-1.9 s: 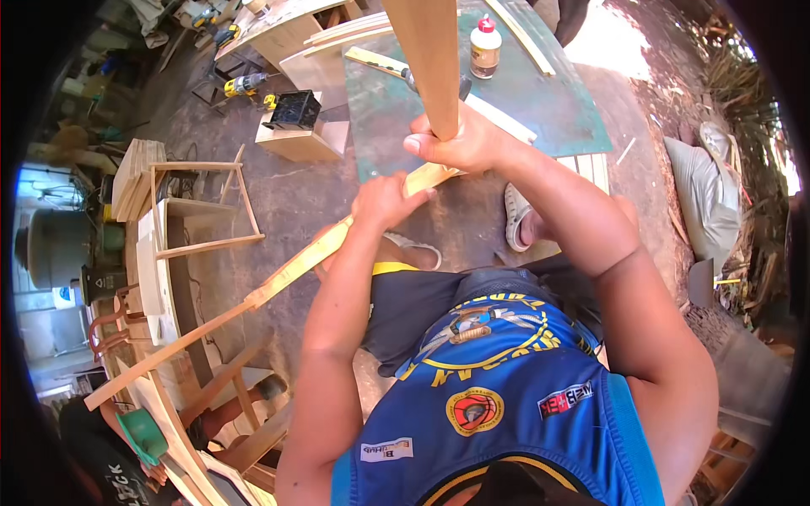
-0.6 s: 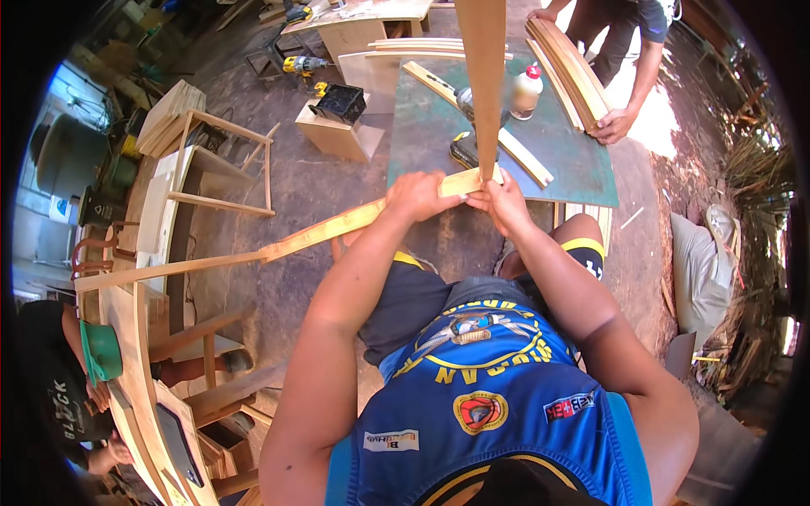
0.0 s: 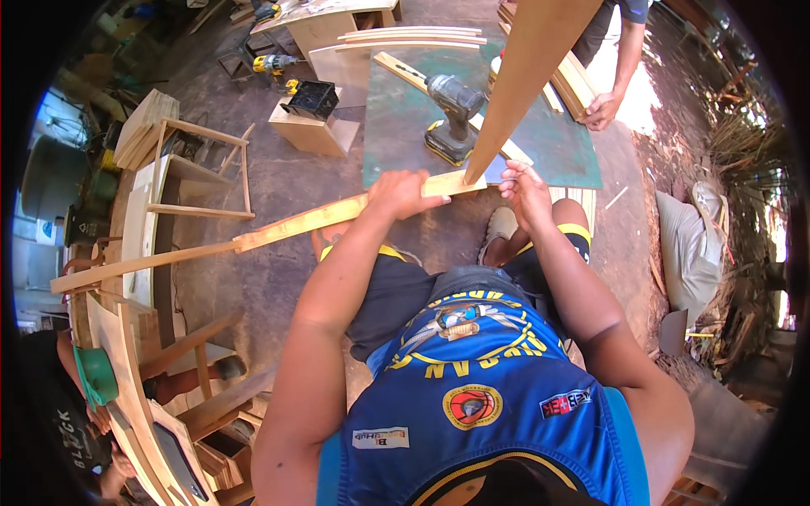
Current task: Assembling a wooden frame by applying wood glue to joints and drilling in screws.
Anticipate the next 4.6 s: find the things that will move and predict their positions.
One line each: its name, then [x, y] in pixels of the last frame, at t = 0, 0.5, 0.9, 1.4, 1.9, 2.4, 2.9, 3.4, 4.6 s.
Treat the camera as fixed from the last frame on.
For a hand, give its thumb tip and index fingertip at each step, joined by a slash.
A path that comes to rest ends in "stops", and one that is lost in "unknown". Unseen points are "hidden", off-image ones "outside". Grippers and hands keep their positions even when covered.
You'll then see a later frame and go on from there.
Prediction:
U-shaped wooden frame: [354, 207] [355, 207] [354, 209] [350, 210] [347, 211] [345, 211] [333, 214] [323, 226] [313, 227]
left hand: [446, 201]/[420, 186] [448, 200]/[424, 184] [447, 202]/[421, 188] [452, 194]/[430, 185] [458, 192]/[454, 184] [457, 182]/[457, 180] [461, 205]/[457, 168] [458, 205]/[453, 185] [424, 210]/[418, 194]
right hand: [518, 171]/[505, 164] [485, 163]/[471, 159] [487, 154]/[474, 165] [499, 151]/[465, 164] [493, 145]/[456, 167] [495, 145]/[457, 168] [491, 119]/[456, 134] [454, 101]/[437, 131] [401, 109]/[397, 145]

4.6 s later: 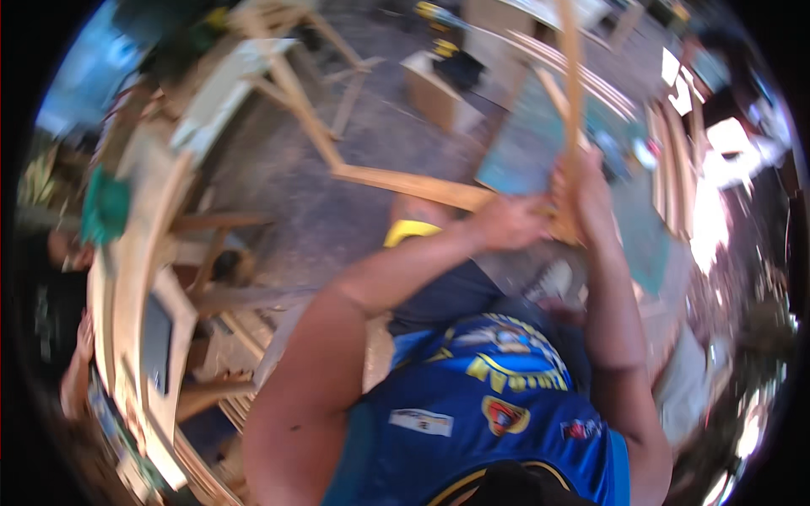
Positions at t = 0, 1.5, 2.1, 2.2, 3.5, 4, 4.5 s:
U-shaped wooden frame: [443, 191] [459, 190] [456, 192] [454, 191] [472, 190] stops
left hand: [543, 236]/[546, 220] [558, 237]/[565, 222] [561, 221]/[559, 220] [559, 216]/[556, 215] [582, 223]/[583, 223] [584, 222]/[579, 222] [574, 232]/[580, 223]
right hand: [588, 150]/[561, 173] [614, 166]/[578, 186] [624, 174]/[583, 182] [623, 173]/[582, 182] [653, 206]/[599, 201] [655, 212]/[597, 200] [652, 215]/[599, 203]

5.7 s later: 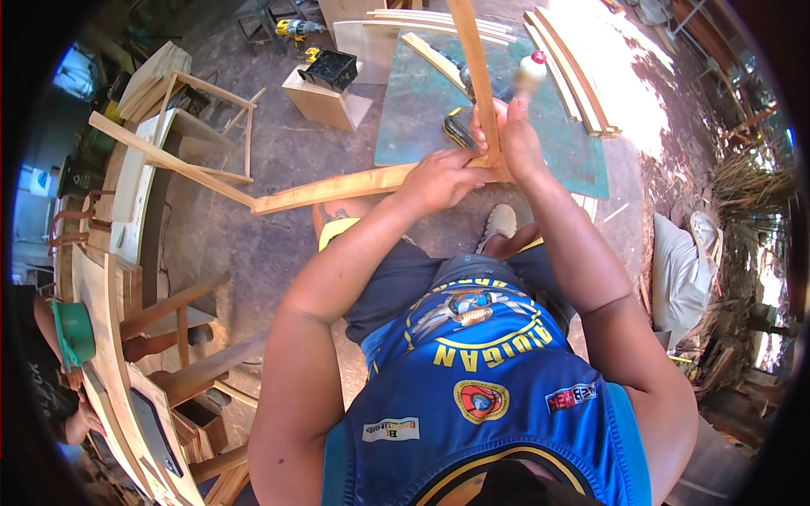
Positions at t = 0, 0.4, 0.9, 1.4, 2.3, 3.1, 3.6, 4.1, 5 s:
U-shaped wooden frame: [377, 181] [378, 180] [378, 190] [364, 189] [353, 187] [305, 185] [281, 191] [314, 211] [296, 206]
left hand: [480, 186]/[492, 174] [470, 183]/[464, 157] [445, 195]/[441, 182] [444, 204]/[446, 186] [455, 204]/[453, 188] [354, 234]/[359, 197] [186, 218]/[217, 151] [191, 214]/[241, 211] [206, 227]/[257, 218]
right hand: [525, 96]/[479, 128] [512, 96]/[467, 129] [461, 173]/[454, 183] [442, 150]/[467, 167] [511, 84]/[484, 95] [268, 224]/[266, 240] [281, 229]/[284, 243] [391, 256]/[380, 239] [395, 210]/[394, 220]

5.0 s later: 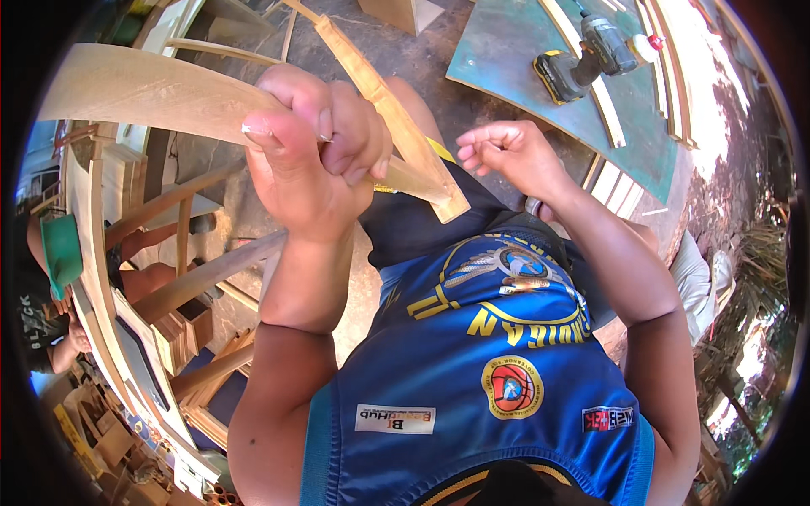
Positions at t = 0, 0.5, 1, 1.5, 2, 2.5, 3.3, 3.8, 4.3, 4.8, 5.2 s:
U-shaped wooden frame: [396, 121] [417, 148] [421, 151] [409, 144] [379, 94] [394, 93] stops
left hand: [222, 137]/[316, 124] [240, 65]/[339, 70] [303, 20]/[376, 51] [317, 6]/[358, 30] [443, 171]/[443, 79] [475, 137]/[475, 109] [480, 132]/[474, 110] [488, 136]/[484, 119] [491, 137]/[481, 114] [478, 149]/[481, 118] [470, 146]/[470, 118]
right hand: [474, 141]/[469, 151] [450, 168]/[443, 158] [474, 177]/[449, 139] [474, 182]/[470, 151] [406, 86]/[432, 112] [428, 104]/[425, 110] [445, 104]/[445, 109] [453, 96]/[478, 121] [453, 106]/[467, 122] [471, 118]/[427, 116] [404, 111]/[406, 119]

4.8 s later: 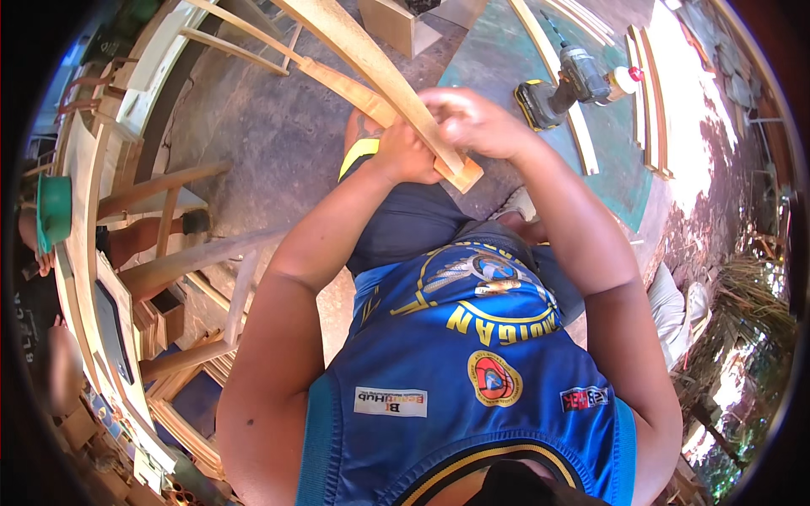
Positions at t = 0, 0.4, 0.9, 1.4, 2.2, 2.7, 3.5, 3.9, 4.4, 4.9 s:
left hand: [452, 166]/[458, 137] [445, 162]/[448, 137] [446, 162]/[447, 141] [440, 149]/[432, 135] [450, 161]/[450, 128] [453, 166]/[445, 152] [442, 169]/[438, 149] [444, 189]/[443, 155] [387, 150]/[395, 149] [390, 140]/[396, 135]
right hand: [439, 127]/[404, 126] [383, 120]/[386, 129] [386, 120]/[389, 127] [467, 120]/[446, 117] [425, 98]/[411, 102] [441, 86]/[418, 92] unknown

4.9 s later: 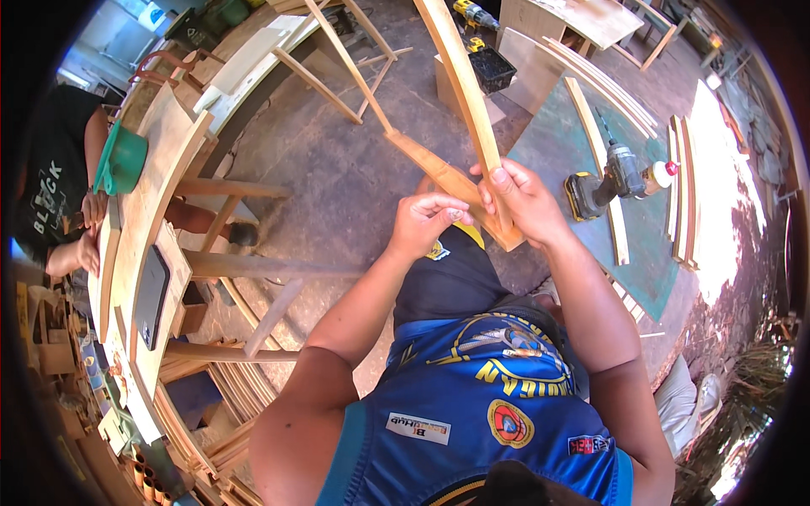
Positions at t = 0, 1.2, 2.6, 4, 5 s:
U-shaped wooden frame: hidden [449, 184] [471, 202] [416, 164] [503, 216]
left hand: [458, 211]/[463, 207] [452, 197]/[452, 196] [436, 112]/[463, 130] [344, 160]/[406, 178] [382, 81]/[347, 73]

